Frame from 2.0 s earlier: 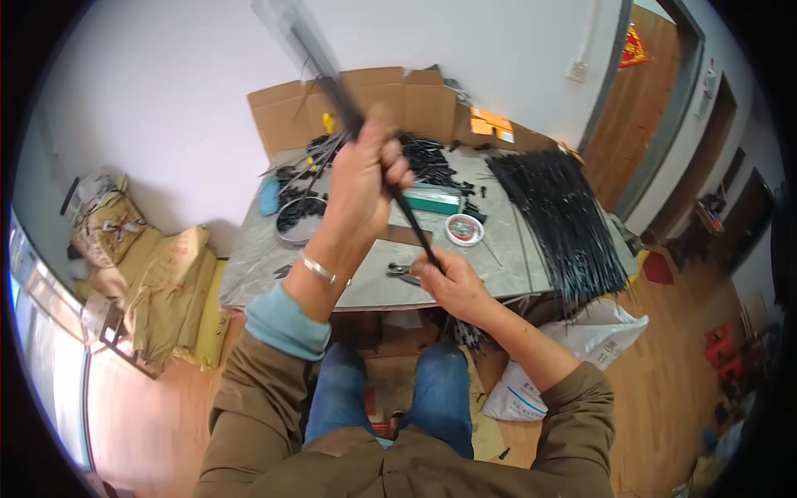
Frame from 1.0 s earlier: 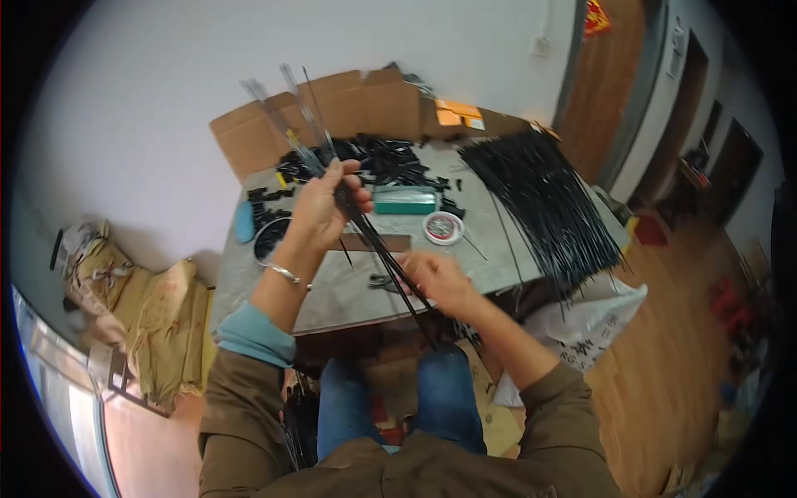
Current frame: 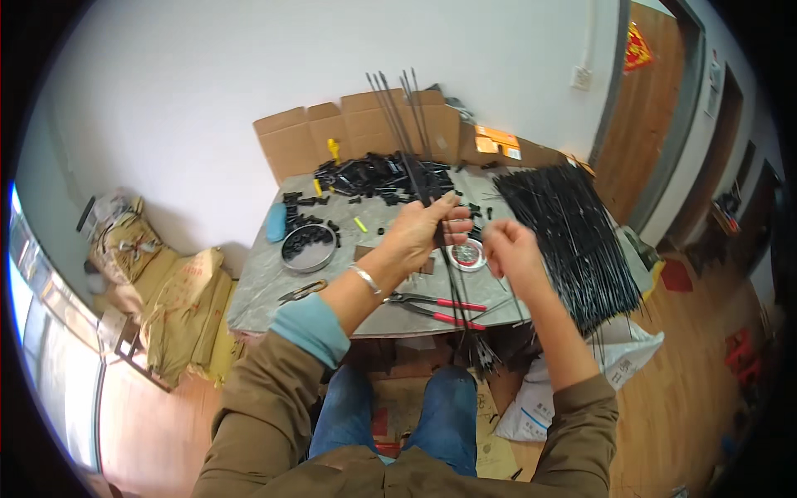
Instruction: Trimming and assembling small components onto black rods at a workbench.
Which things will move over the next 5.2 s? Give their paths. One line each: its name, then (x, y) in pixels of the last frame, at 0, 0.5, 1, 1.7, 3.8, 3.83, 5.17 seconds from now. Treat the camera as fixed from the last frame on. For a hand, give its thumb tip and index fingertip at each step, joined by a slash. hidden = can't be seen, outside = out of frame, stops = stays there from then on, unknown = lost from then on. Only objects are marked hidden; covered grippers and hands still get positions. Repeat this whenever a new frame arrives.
bundle of black umbrella ribs: (432, 214) (374, 210) (344, 224) (330, 234) (391, 307) (390, 311) (377, 305)
red-handled pincers: (433, 309) (433, 309) (433, 309) (448, 303) (476, 292) stops
single thin black rod: (526, 259) (524, 251) (520, 230) (511, 246) stops
left hand: (451, 196)/(456, 201) (384, 197)/(392, 182) (362, 222)/(374, 212) (345, 234)/(364, 227) (404, 344)/(409, 291) (404, 342)/(409, 289) (365, 274)/(369, 266)
right hand: (490, 230)/(488, 237) (518, 275)/(532, 275) (542, 255)/(543, 249) (433, 313)/(431, 289) (377, 294)/(373, 294) (378, 289)/(373, 289) (390, 275)/(410, 252)

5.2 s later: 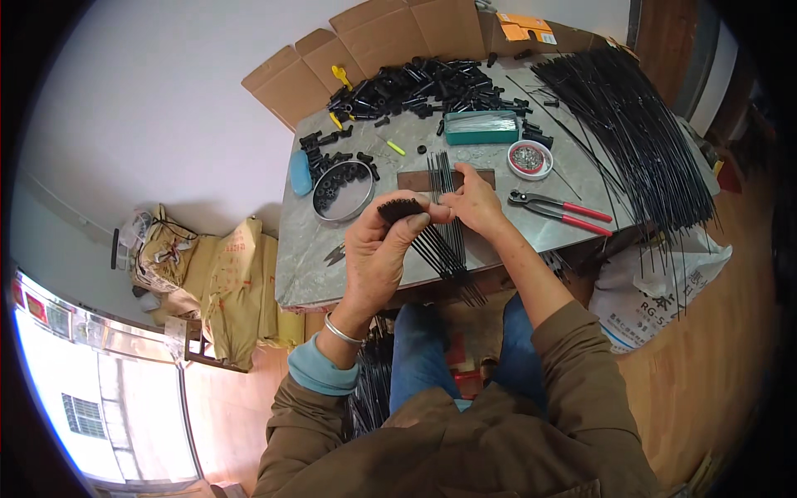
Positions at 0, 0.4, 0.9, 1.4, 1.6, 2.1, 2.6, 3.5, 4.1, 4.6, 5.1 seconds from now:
bundle of black umbrella ribs: (438, 243) (436, 240) (435, 241) (441, 239) (436, 234) (436, 227) (432, 225) (428, 229) (429, 234) stops
thin silver wire: hidden hidden hidden hidden hidden hidden hidden hidden (492, 106) (455, 171) (451, 172)
left hand: (418, 217)/(421, 205) (414, 217)/(418, 203) (405, 221)/(408, 207) (417, 219)/(421, 202) (436, 218)/(440, 197) (449, 211)/(455, 189) (443, 201)/(449, 185) (439, 195)/(446, 178) (431, 195)/(439, 178) (424, 193)/(430, 173) (427, 194)/(431, 172)
right hand: (443, 199)/(460, 168) (438, 197)/(454, 165) (439, 192)/(456, 165) (453, 173)/(465, 140) (436, 168)/(446, 135) (475, 123)/(478, 121) (480, 126)/(483, 124) (485, 125)/(487, 123) (485, 104)/(482, 104) (483, 171)/(477, 166) (478, 173)/(472, 166)

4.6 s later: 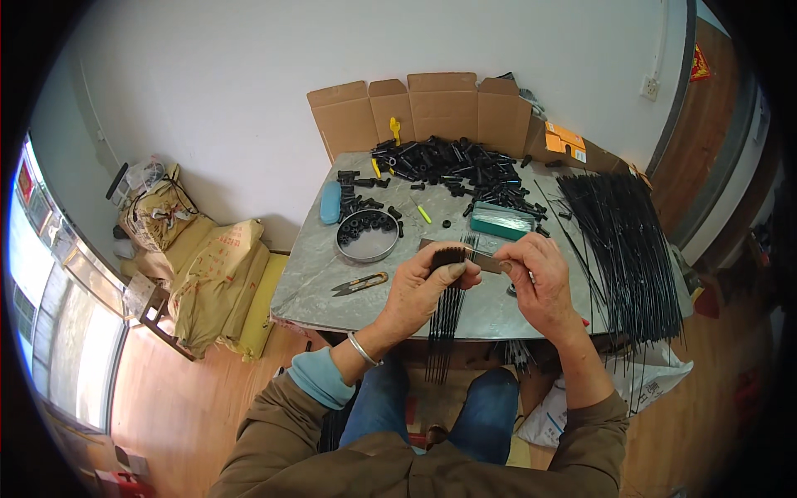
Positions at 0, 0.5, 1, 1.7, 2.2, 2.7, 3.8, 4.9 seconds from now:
bundle of black umbrella ribs: (446, 301) (444, 300) (443, 300) (447, 304) (451, 308) (451, 306) (473, 312) (467, 316)
thin silver wire: (488, 255) (485, 255) (483, 254) (482, 258) (483, 266) (469, 260) hidden (505, 276)
left hand: (457, 265)/(465, 250) (458, 266)/(466, 250) (456, 266)/(463, 250) (467, 274)/(477, 258) (474, 286)/(489, 270) (470, 283)/(486, 269) (471, 345)/(468, 290) (459, 357)/(465, 300)
right hand: (509, 261)/(507, 256) (504, 262)/(503, 256) (507, 262)/(504, 258) (507, 262)/(505, 257) (505, 272)/(500, 265) (481, 271)/(478, 254) (465, 243)/(467, 238) (512, 208)/(514, 206)

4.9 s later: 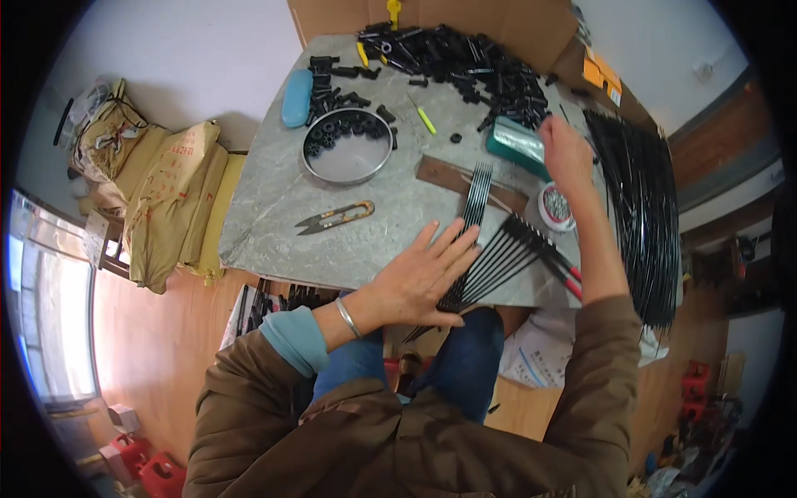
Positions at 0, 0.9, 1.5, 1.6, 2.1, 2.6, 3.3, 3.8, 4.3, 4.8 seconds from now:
thin silver wire: (529, 229) (543, 240) (552, 248) (551, 245) hidden hidden (542, 269) (528, 259) hidden hidden
thin silver wire: (563, 116) (497, 176) (496, 177) (496, 175) (494, 174) (506, 186) (482, 178) (470, 176) hidden hidden
thin silver wire: hidden hidden hidden hidden hidden hidden (530, 144) (495, 182) stops
right hand: (541, 135)/(542, 133) (503, 180)/(501, 175) (506, 180)/(506, 175) (506, 178)/(505, 172) (503, 177)/(500, 170) (519, 183)/(517, 173) (538, 144)/(541, 140) (511, 184)/(506, 181) (515, 185)/(508, 181) (508, 183)/(502, 179)

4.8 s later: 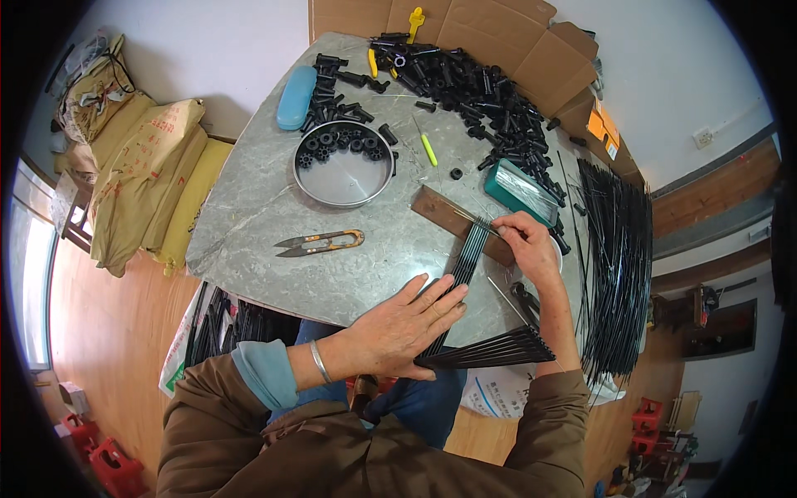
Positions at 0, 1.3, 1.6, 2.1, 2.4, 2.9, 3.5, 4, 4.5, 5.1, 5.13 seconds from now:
bundle of black umbrella ribs: hidden (449, 325) (452, 324) (458, 323) (450, 229) (407, 418) (495, 319) (392, 353) (448, 388) (406, 433) (405, 431)
thin silver wire: hidden (471, 218) hidden hidden hidden hidden hidden hidden (452, 383) (446, 380) (447, 377)
thin silver wire: (486, 225) (484, 220) (487, 223) hidden hidden hidden hidden hidden (464, 382) (449, 375) (450, 373)
right hand: (502, 228)/(496, 223) (496, 222)/(496, 205) (506, 227)/(503, 214) (463, 272)/(451, 251) (454, 332)/(427, 308) (408, 427)/(398, 422) (391, 420)/(387, 391) (357, 431)/(348, 417) (538, 352)/(519, 321) (447, 415)/(442, 411) (436, 412)/(430, 406)

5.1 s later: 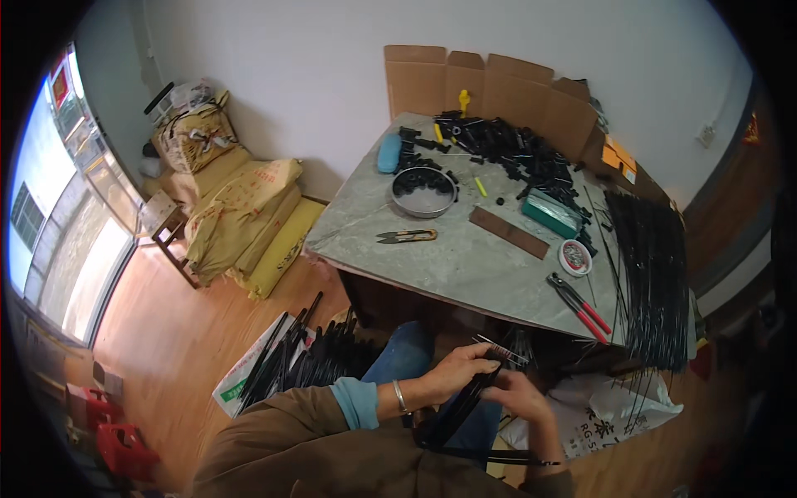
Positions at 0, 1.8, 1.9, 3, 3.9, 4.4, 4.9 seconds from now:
bundle of black umbrella ribs: (461, 405) (473, 376) (478, 373) (470, 402) (458, 395) stops
black plastic umbrella runner: hidden (482, 162) (495, 164) (471, 316) (464, 306) stops
left hand: (495, 361)/(504, 356) (488, 168)/(488, 161) (492, 168)/(491, 162) (486, 328)/(484, 323) (481, 319)/(482, 316) stops
right hand: (490, 386)/(485, 382) (483, 344)/(467, 341) (487, 344)/(471, 340) (483, 366)/(477, 361) (475, 359)/(466, 364) unknown

